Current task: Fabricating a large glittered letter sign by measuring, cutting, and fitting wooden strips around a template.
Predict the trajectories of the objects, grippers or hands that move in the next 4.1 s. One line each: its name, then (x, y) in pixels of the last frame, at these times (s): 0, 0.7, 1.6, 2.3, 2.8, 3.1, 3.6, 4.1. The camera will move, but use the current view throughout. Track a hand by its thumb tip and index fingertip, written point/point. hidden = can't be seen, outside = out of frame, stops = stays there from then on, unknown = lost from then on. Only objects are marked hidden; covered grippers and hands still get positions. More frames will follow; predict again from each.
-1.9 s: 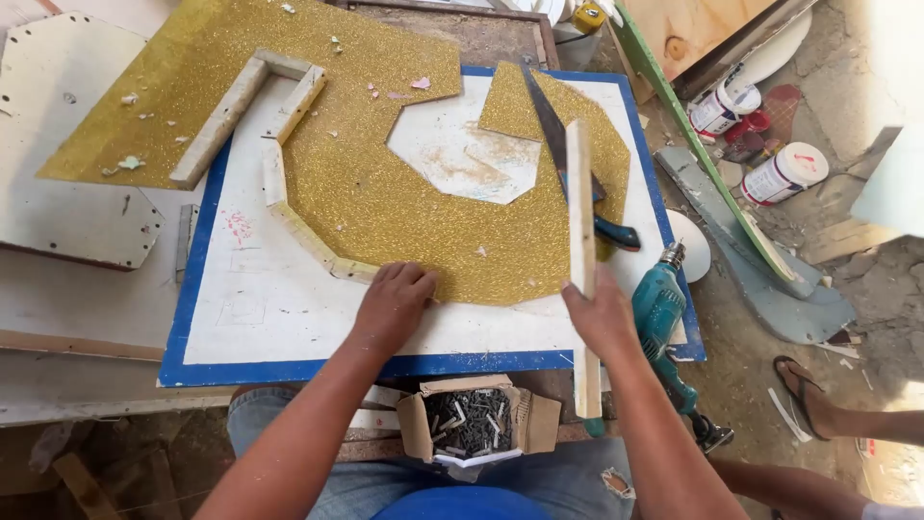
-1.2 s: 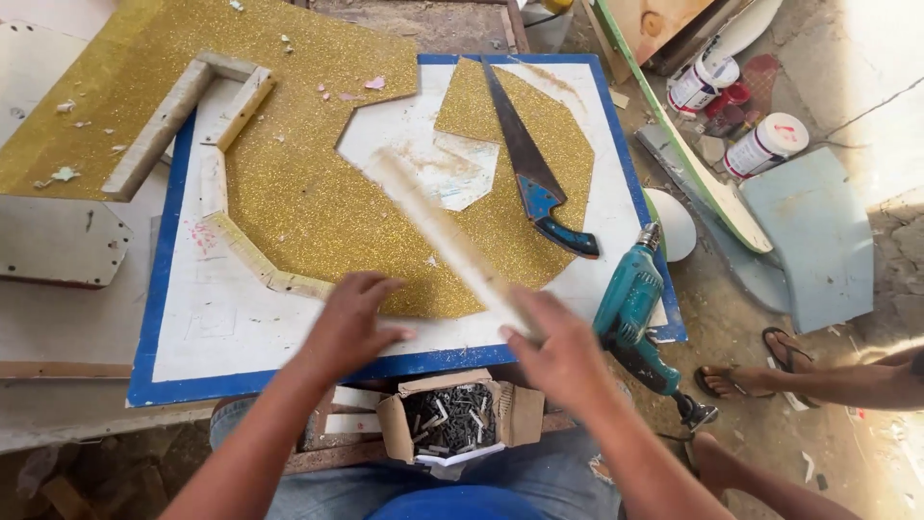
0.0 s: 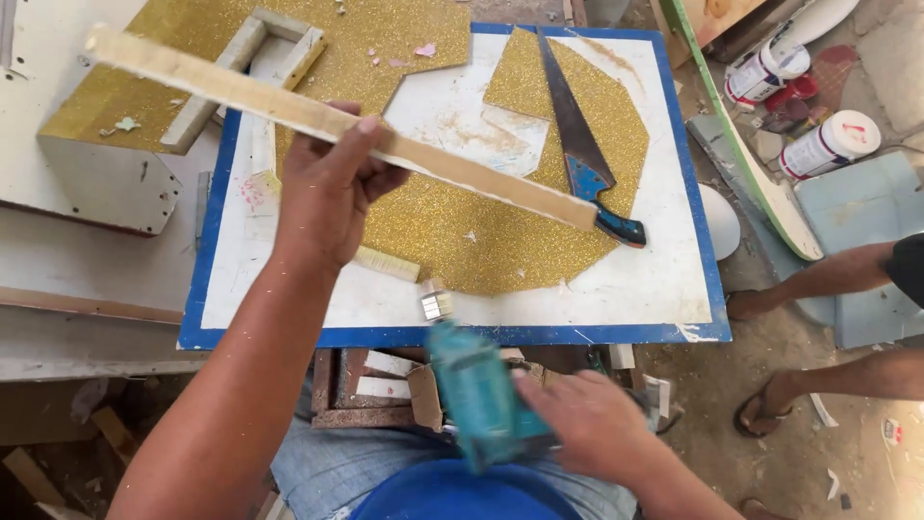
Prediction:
long wooden strip: (354, 133) (321, 154) (464, 254) (562, 289) (578, 266) (578, 266) (578, 280) (580, 282)
teal electric drill: (474, 393) (347, 403) (365, 420) stops
left hand: (377, 126)/(360, 118) (346, 149)/(330, 138) (489, 257)/(473, 245) (422, 267)/(429, 264) (448, 274)/(443, 263) (446, 275)/(449, 255) stops
right hand: (544, 447)/(521, 375) (414, 436)/(381, 390) (524, 293)/(514, 253) (558, 301)/(554, 279) (580, 275)/(574, 255) (581, 274)/(573, 253) (544, 285)/(541, 263) (545, 281)/(543, 253)

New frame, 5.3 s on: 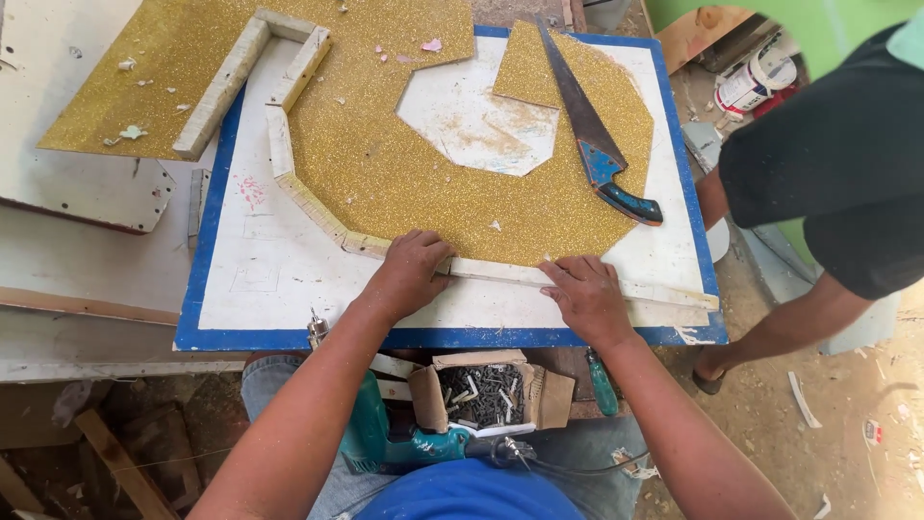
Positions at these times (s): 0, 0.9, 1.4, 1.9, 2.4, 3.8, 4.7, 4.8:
long wooden strip: (580, 283) (580, 277) (579, 278) (579, 278) (580, 276) (777, 213) (622, 273) (629, 275)
left hand: (450, 280)/(452, 257) (451, 282)/(451, 258) (448, 281)/(452, 259) (449, 282)/(452, 259) (438, 282)/(453, 258) (464, 292)/(460, 251) (497, 290)/(498, 259) (479, 279)/(491, 262)
right hand: (543, 288)/(542, 266) (544, 283)/(541, 262) (544, 283)/(541, 264) (543, 283)/(540, 264) (544, 281)/(540, 261) (727, 227)/(741, 204) (677, 279)/(641, 238) (678, 283)/(645, 238)

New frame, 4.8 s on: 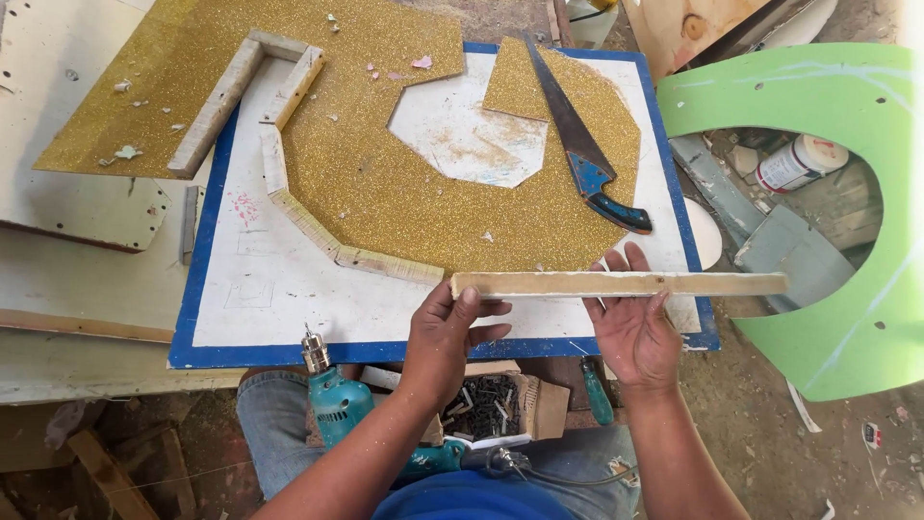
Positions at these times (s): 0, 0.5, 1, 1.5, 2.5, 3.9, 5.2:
long wooden strip: (618, 285) (628, 289) (591, 272) (586, 297) (585, 306) (573, 303) (572, 288)
left hand: (470, 291)/(483, 274) (466, 301)/(465, 269) (442, 290)/(440, 257) (476, 308)/(463, 251) (436, 292)/(444, 267) (447, 294)/(443, 269) (436, 285)/(443, 270)
right hand: (666, 291)/(633, 247) (647, 300)/(643, 249) (581, 311)/(568, 287) (566, 308)/(561, 284) (560, 311)/(545, 292) (543, 311)/(535, 290) (548, 294)/(528, 276)

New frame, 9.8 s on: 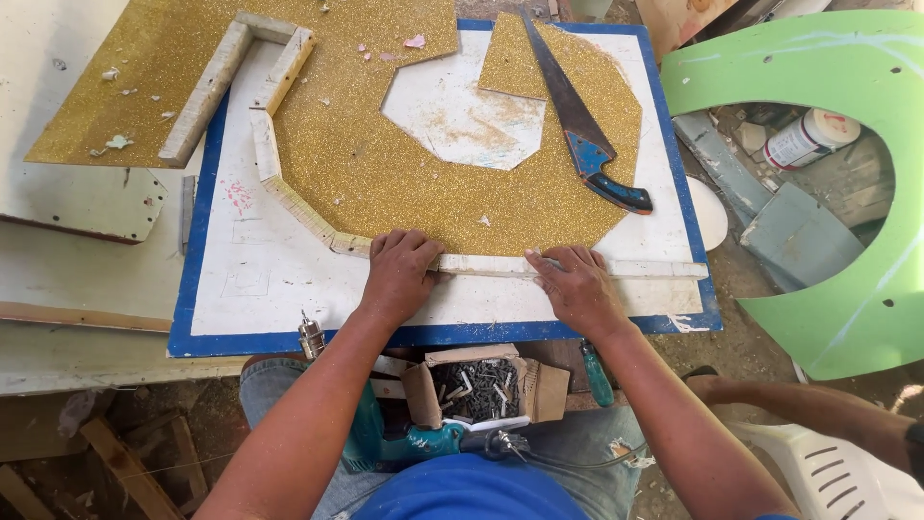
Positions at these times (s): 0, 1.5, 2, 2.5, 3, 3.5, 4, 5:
long wooden strip: (570, 267) (609, 246) stops
hand saw with blue handle: (576, 118) (576, 118) (582, 100) (582, 104) (604, 231) (592, 262) stops
gold glitter letter cutout: (333, 136) (346, 154) stops
left hand: (441, 276)/(441, 254) (481, 274)/(481, 259) (480, 276)/(480, 259) (486, 278)/(481, 257) (483, 281)/(479, 258) (480, 282)/(480, 257) (488, 281)/(479, 261) (508, 281)/(507, 252)
right hand: (538, 275)/(526, 256) (553, 263)/(552, 239) (632, 172)/(655, 143) (609, 169)/(626, 162) (617, 334)/(627, 299) (593, 347)/(598, 321) (591, 346)/(595, 329) (590, 345)/(591, 334)

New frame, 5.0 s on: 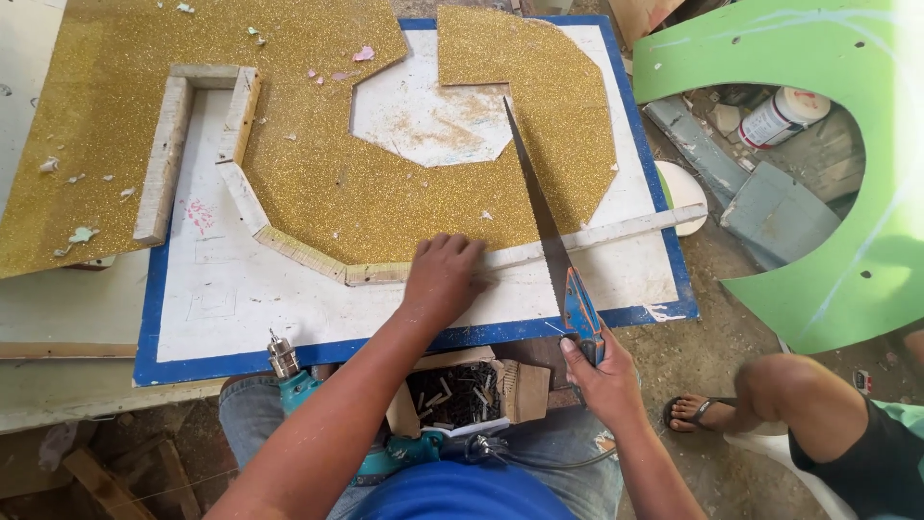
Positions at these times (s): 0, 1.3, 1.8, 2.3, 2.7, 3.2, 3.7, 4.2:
hand saw with blue handle: (559, 261) (543, 268) (544, 267) (553, 290) (555, 294) (543, 266) (551, 263) (553, 276)
left hand: (482, 283)/(479, 254) (509, 264)/(512, 246) (488, 270)/(516, 257) (486, 272)/(513, 262) (489, 271)/(515, 263) (487, 276)/(517, 261) (488, 267)/(521, 252) (484, 264)/(522, 247)
right hand: (565, 342)/(567, 331) (558, 365)/(569, 326) (559, 366)/(570, 323) (570, 396)/(582, 351) (573, 400)/(586, 356) (561, 369)/(573, 328) (571, 375)/(575, 342) (569, 392)/(580, 347)

